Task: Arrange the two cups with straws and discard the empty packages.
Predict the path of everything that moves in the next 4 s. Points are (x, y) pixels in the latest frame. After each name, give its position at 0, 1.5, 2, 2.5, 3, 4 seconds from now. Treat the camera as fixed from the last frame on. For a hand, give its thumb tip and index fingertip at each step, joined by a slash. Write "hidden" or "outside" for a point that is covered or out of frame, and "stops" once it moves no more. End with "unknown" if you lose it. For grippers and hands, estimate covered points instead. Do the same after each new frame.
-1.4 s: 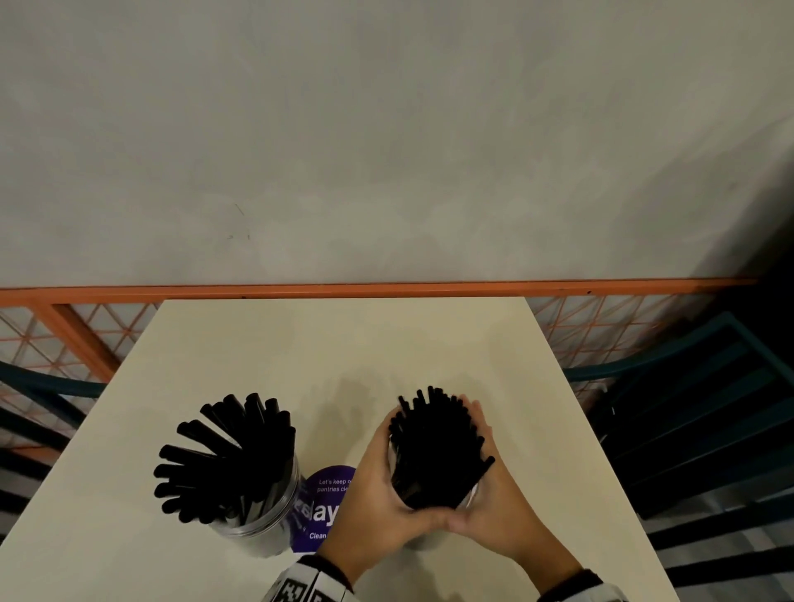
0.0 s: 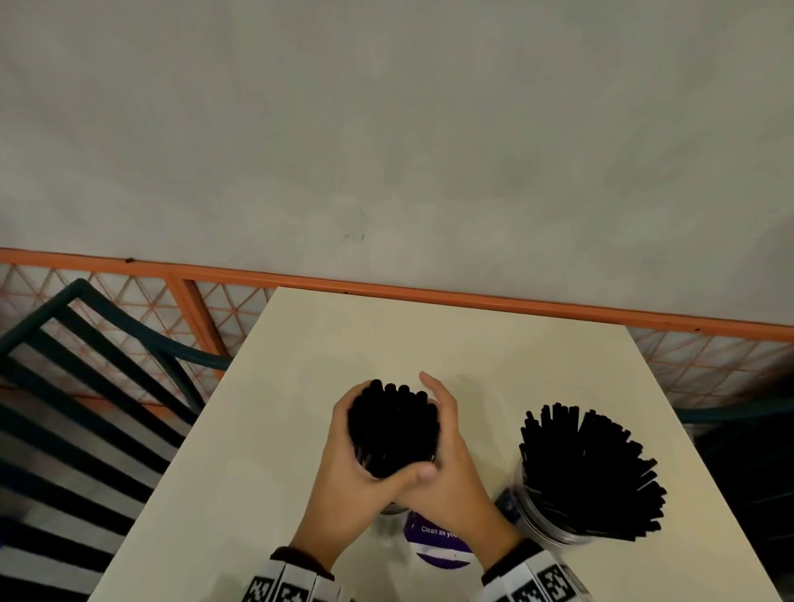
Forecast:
clear cup of thick black straws: (393, 444) (385, 475) stops
left hand: (441, 481)/(381, 387) outside outside outside outside unknown
right hand: (368, 477)/(421, 372) outside outside outside outside unknown

